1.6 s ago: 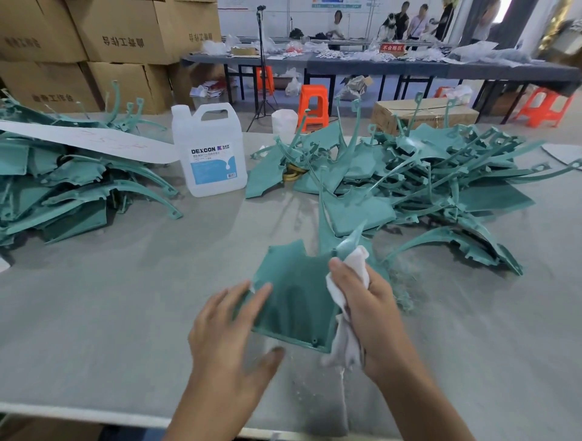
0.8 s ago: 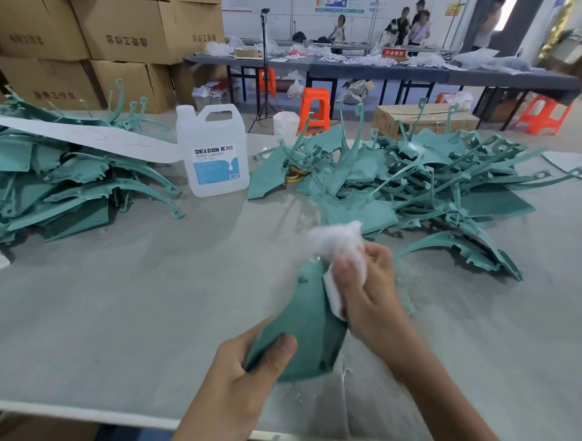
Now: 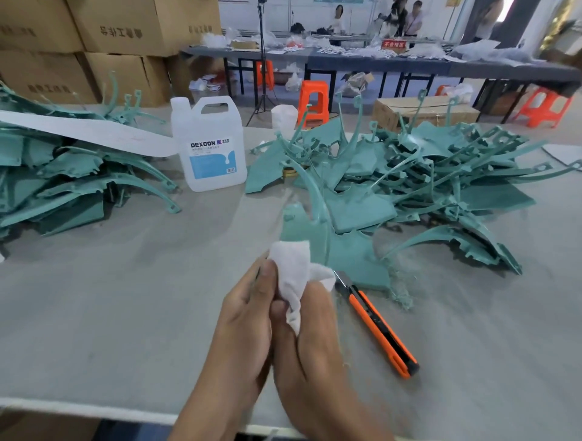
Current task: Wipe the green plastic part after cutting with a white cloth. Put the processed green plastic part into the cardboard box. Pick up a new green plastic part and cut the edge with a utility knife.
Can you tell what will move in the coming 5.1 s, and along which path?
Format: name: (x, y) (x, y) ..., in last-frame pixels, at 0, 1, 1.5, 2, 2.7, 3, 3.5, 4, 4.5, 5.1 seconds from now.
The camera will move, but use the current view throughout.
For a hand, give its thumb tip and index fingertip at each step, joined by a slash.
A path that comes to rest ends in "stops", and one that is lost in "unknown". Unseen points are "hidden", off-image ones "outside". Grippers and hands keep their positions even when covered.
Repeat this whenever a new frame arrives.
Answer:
green plastic part: (300, 227) outside outside hidden hidden hidden hidden hidden hidden hidden
white cloth: (296, 273) hidden hidden (489, 319) stops
orange utility knife: (377, 326) (377, 326) (377, 326) (377, 326) (440, 304) (431, 307) (442, 305) (333, 288) (304, 282) (297, 257)
green plastic part: (355, 257) (355, 257) (355, 257) (355, 257) (316, 249) (278, 291) (270, 257) (257, 269) (253, 270) (243, 268)

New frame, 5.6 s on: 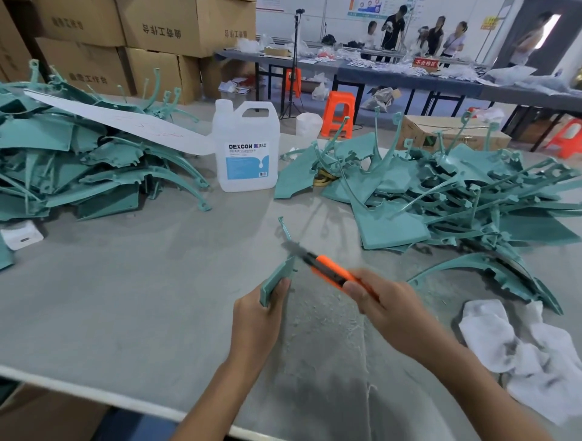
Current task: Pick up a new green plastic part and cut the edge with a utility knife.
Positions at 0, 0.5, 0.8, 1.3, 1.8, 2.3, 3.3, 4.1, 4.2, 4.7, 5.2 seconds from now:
orange utility knife: (331, 270) (318, 292) (317, 283) (352, 275) (402, 290) (401, 290) (358, 294) (360, 288) (360, 284) (360, 287) (358, 293)
green plastic part: (278, 275) (272, 275) (272, 275) (276, 273) (293, 270) (298, 284) (292, 272) (294, 272) (297, 271) (300, 272) (299, 274)
left hand: (281, 279)/(275, 301) (280, 282)/(277, 300) (279, 280)/(275, 301) (280, 277)/(283, 279) (285, 277)/(290, 268) (317, 317)/(295, 273) (308, 296)/(301, 272) (311, 298)/(300, 277) (316, 303)/(298, 280) (314, 299)/(288, 275) (311, 302)/(286, 278)
right hand: (348, 284)/(341, 286) (336, 320)/(328, 309) (330, 308)/(326, 301) (364, 299)/(357, 292) (415, 314)/(405, 311) (413, 315)/(403, 309) (372, 309)/(373, 311) (376, 304)/(370, 303) (374, 299)/(370, 297) stops

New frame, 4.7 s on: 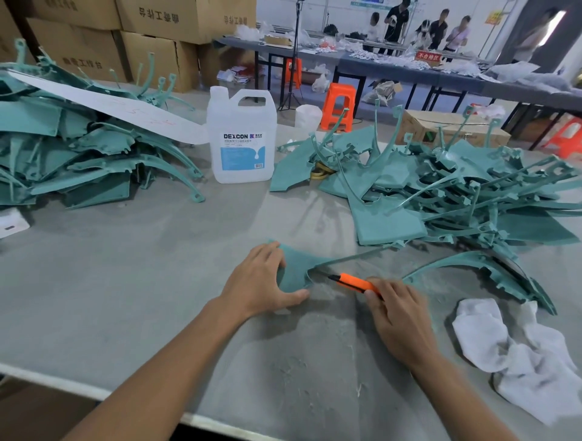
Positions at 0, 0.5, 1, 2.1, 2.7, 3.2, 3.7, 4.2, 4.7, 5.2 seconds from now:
orange utility knife: (355, 283) (352, 288) (347, 291) (349, 290) (371, 274) (353, 284) (368, 233) (361, 246) (419, 212) (411, 267)
green plastic part: (294, 266) (293, 269) (293, 268) (294, 269) (297, 271) (312, 295) (312, 293) (313, 292) (306, 304) (273, 328)
left hand: (307, 295)/(281, 270) (304, 298)/(279, 272) (304, 296)/(279, 272) (310, 290)/(281, 252) (322, 287)/(280, 265) (333, 314)/(298, 276) (332, 314)/(301, 275) (333, 313)/(301, 274) (318, 327)/(297, 278) (339, 246)/(338, 255)
right hand: (371, 291)/(369, 288) (370, 296)/(367, 292) (368, 298)/(368, 292) (362, 302)/(363, 295) (382, 290)/(387, 283) (363, 300)/(364, 293) (380, 243)/(389, 246) (374, 257)/(385, 256) (416, 229)/(423, 235) (410, 283)/(407, 296)

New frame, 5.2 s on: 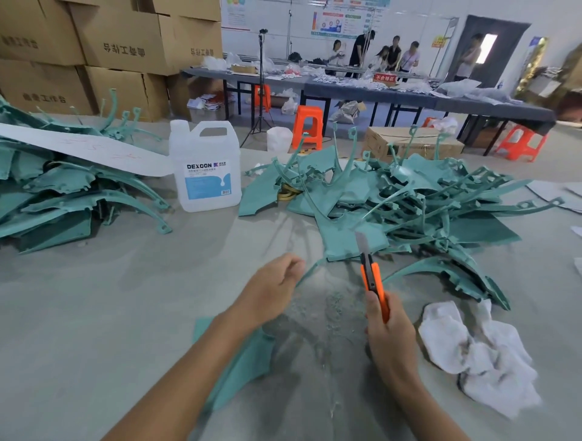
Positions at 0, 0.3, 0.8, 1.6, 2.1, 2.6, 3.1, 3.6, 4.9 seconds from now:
orange utility knife: (373, 279) (366, 280) (357, 287) (349, 291) (345, 292) (373, 282) (377, 281) (374, 283) (371, 283)
green plastic part: (244, 356) (230, 350) (230, 355) (228, 353) (228, 354) (228, 354) (313, 260) (258, 305) (285, 273)
left hand: (303, 266)/(304, 274) (317, 267)/(310, 283) (316, 267)/(310, 282) (312, 270)/(306, 288) (308, 265)/(305, 288) (314, 269)/(306, 281) (240, 162)/(259, 164) (246, 263)/(237, 246) (280, 263)/(271, 264)
right hand: (372, 295)/(373, 308) (371, 298)/(369, 307) (363, 299)/(364, 305) (358, 305)/(361, 303) (355, 304)/(358, 306) (380, 297)/(376, 313) (382, 296)/(375, 307) (380, 297)/(373, 310) (365, 303)/(361, 301)

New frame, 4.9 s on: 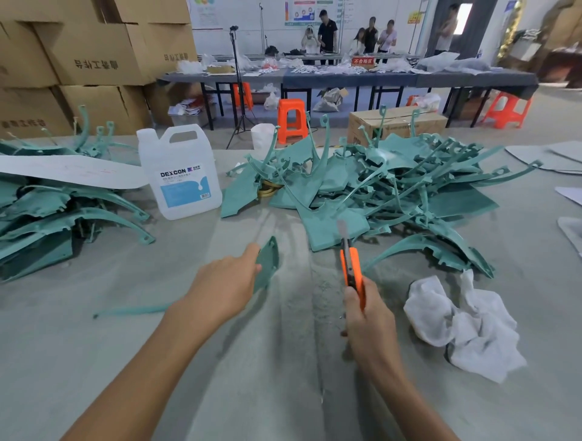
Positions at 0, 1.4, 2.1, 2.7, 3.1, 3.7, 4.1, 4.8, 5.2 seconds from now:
orange utility knife: (351, 268) (286, 242) (269, 271) (327, 273) (316, 277) (317, 308) (282, 312) (277, 318) (283, 291)
green plastic part: (264, 268) (256, 271) (252, 286) (254, 276) (289, 306) (230, 306) (221, 303) (228, 300) (230, 303)
left hand: (258, 259)/(248, 262) (240, 264)/(241, 253) (247, 262)/(245, 252) (244, 255)/(264, 260) (313, 342)/(299, 286) (218, 325)/(233, 283) (215, 318)/(220, 281) (223, 321)/(216, 284) (216, 327)/(218, 284)
right hand: (347, 288)/(343, 286) (283, 245)/(271, 236) (269, 279)/(258, 267) (323, 283)/(315, 292) (312, 286)/(295, 285) (325, 321)/(321, 331) (288, 324)/(295, 334) (283, 327)/(300, 331) (288, 298)/(308, 306)

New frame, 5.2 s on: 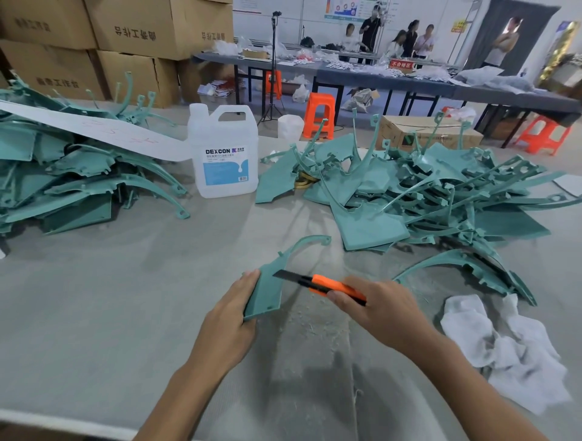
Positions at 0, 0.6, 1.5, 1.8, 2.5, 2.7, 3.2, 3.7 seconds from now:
orange utility knife: (326, 286) (314, 254) (352, 237) (312, 274) (323, 236) (356, 239) (343, 256) (296, 270)
green plastic part: (266, 289) (261, 278) (263, 282) (262, 288) (267, 286) (267, 285) (262, 282) (251, 281)
left hand: (249, 310)/(255, 269) (251, 296)/(250, 264) (251, 305)/(255, 268) (250, 307)/(255, 268) (251, 308)/(251, 271) (252, 307)/(252, 270) (250, 303)/(250, 269) (251, 289)/(247, 267)
right hand: (332, 294)/(349, 305) (321, 259)/(336, 273) (352, 241)/(363, 262) (321, 279)/(342, 290) (324, 236)/(347, 244) (357, 239)/(378, 248) (345, 260)/(346, 280) (301, 283)/(310, 298)

